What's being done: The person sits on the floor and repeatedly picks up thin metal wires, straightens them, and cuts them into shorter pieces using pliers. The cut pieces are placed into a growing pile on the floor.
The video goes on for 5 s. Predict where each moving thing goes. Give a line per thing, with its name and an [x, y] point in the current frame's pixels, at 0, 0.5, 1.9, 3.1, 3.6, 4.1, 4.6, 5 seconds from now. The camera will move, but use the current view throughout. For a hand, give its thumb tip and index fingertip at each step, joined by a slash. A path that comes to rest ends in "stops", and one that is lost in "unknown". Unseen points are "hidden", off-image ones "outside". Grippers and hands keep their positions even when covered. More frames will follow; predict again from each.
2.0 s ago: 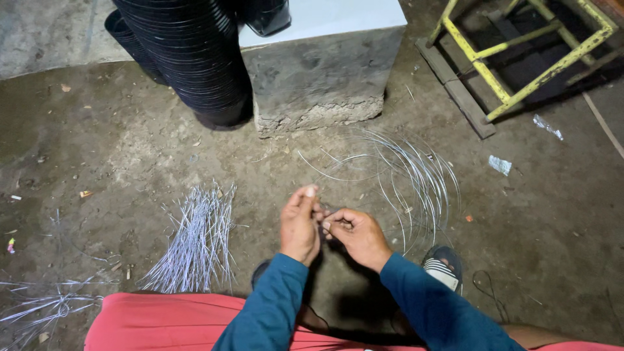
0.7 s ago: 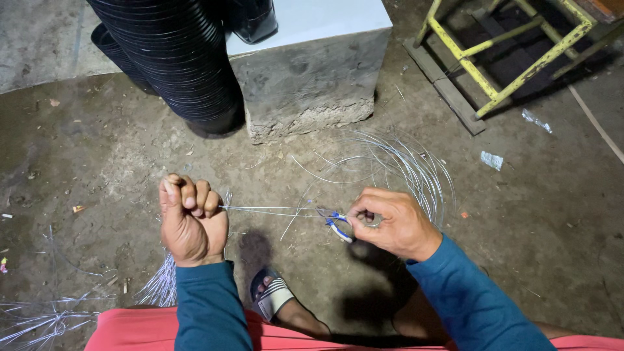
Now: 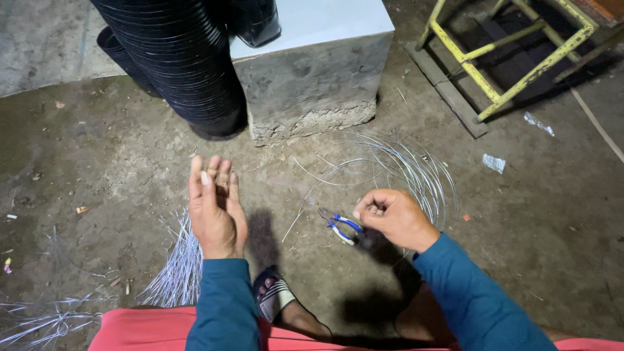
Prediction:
thin silver wire: [297, 192] [313, 180] [312, 227] [371, 235] [369, 231] [377, 237] [374, 240] [373, 275]
left hand: [202, 180]/[199, 166] [339, 211]/[334, 198] [339, 216]/[340, 213] [372, 239]/[367, 238] [373, 248]/[372, 258] [371, 241]/[366, 241] [373, 248]/[369, 248] [367, 275]/[369, 281]
right hand: [359, 215]/[359, 215] [355, 208]/[357, 209] [352, 217]/[353, 222] [386, 240]/[380, 244] [388, 261]/[386, 252] [390, 245]/[385, 242] [382, 249]/[382, 250] [401, 303]/[385, 278]

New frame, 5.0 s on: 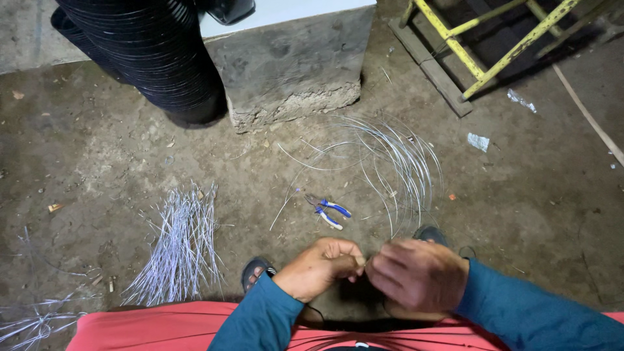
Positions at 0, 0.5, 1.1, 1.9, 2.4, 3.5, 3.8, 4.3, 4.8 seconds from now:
thin silver wire: [364, 266] [369, 239] [392, 211] [378, 206] [348, 215] [198, 210] hidden hidden hidden
thin silver wire: hidden hidden hidden hidden hidden [378, 179] [381, 166] [373, 167] [290, 226]
left hand: [357, 266]/[359, 273] [363, 245]/[368, 232] [353, 238]/[351, 239] [359, 223]/[357, 202] [349, 219]/[347, 208] [215, 212]/[197, 197] [249, 204]/[238, 188] [319, 194]/[322, 199] [205, 184]/[211, 184]
right hand: [392, 294]/[376, 270] [381, 255]/[377, 242] [444, 177]/[438, 185] [391, 200]/[393, 208] [360, 216]/[362, 219] [391, 201]/[387, 183] [390, 178]/[390, 176] [345, 217]/[346, 219] [361, 201]/[364, 199]

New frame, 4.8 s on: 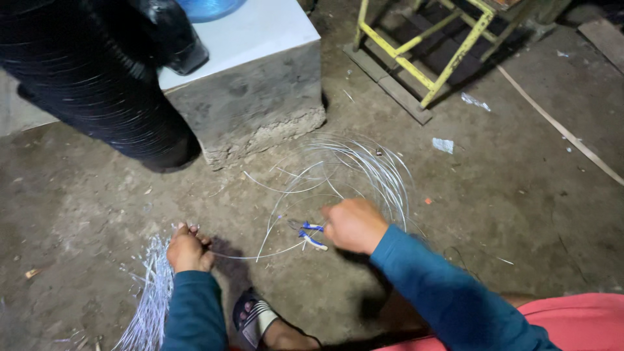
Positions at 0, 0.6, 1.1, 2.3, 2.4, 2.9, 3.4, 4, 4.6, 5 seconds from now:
thin silver wire: [268, 255] [309, 265] [304, 294] [306, 279] [302, 276] [276, 238] [244, 227] [239, 228] [242, 228] [249, 223]
left hand: [183, 226]/[188, 225] [235, 208]/[235, 190] [233, 208]/[242, 201] [280, 213]/[286, 207] [264, 210]/[273, 203] [243, 206]/[251, 199] [158, 205]/[165, 199] [139, 208]/[147, 201] [143, 208]/[154, 201] [154, 205]/[161, 188]
right hand: [329, 222]/[333, 219] [338, 201]/[331, 188] [311, 229]/[298, 220] [299, 217]/[298, 202] [288, 238]/[284, 225] [282, 245]/[282, 240] [302, 230]/[301, 223] [308, 231]/[307, 223] [310, 232]/[309, 224] [307, 230]/[310, 230]

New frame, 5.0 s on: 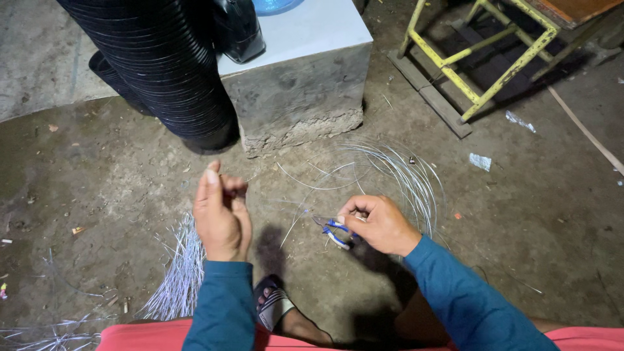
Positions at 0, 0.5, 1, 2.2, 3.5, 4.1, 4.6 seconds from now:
thin silver wire: [291, 205] [316, 204] [300, 231] [329, 220] [336, 222] [325, 241] [333, 219]
left hand: [209, 175]/[216, 161] [331, 215]/[323, 204] [331, 216]/[332, 214] [327, 219]/[328, 229] [331, 223]/[329, 222] [326, 236]/[328, 244] [333, 228]/[335, 220]
right hand: [343, 220]/[344, 221] [346, 210]/[346, 212] [344, 219]/[339, 221] [342, 234]/[339, 221] [347, 221]/[344, 223] [339, 254]/[340, 244] [351, 223]/[353, 221]

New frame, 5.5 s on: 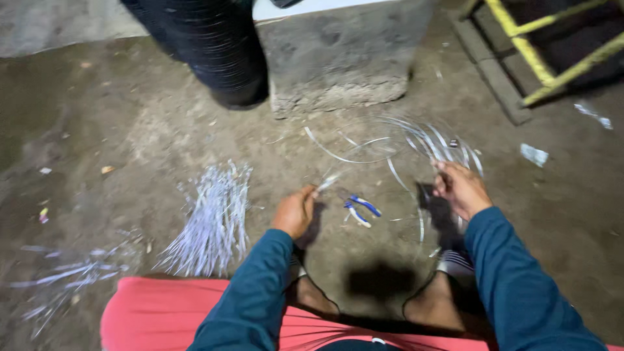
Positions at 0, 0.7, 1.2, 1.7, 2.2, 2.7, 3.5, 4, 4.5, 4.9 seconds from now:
thin silver wire: [324, 185] [206, 222] hidden hidden hidden hidden hidden hidden hidden hidden
thin silver wire: hidden [409, 180] [416, 175] [411, 188] [328, 227] [362, 255] [357, 244] [349, 250] [357, 246] [358, 247]
left hand: [311, 196]/[315, 187] [214, 228]/[192, 231] [260, 191]/[239, 180] [344, 190]/[348, 203] [274, 174]/[275, 175] [310, 172]/[306, 153] [294, 164]/[300, 156] [339, 176]/[342, 170] [357, 188]/[363, 182] [358, 189]/[364, 183]
right hand: [441, 168]/[432, 168] [430, 211]/[427, 198] [433, 195]/[432, 190] [431, 193]/[426, 188] [441, 182]/[444, 176] [422, 171]/[421, 149] [377, 194]/[369, 182] [354, 199]/[356, 187] [373, 179]/[376, 166] [373, 179]/[377, 164]

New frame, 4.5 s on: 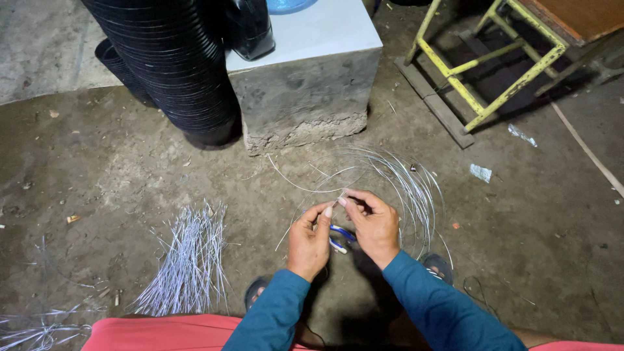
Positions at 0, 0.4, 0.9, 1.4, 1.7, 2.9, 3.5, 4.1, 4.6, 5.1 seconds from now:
thin silver wire: [336, 268] [337, 268] [337, 270] [329, 276] [303, 234] [284, 222] [283, 214] [316, 194] [308, 233] [307, 233]
left hand: [330, 212]/[336, 207] [332, 212]/[337, 206] [320, 204]/[327, 205] [304, 201]/[313, 201] [277, 190]/[285, 188] [173, 194]/[186, 193] [182, 188]/[192, 183] [332, 220]/[324, 210] [337, 223]/[337, 220] [333, 218]/[334, 217]
right hand: [345, 203]/[346, 191] [344, 202]/[347, 188] [336, 212]/[338, 195] [316, 237]/[316, 235] [317, 241]/[318, 238] [355, 232]/[353, 225] [349, 233]/[349, 233] [352, 213]/[352, 213] [346, 225]/[344, 226] [347, 221]/[345, 225]

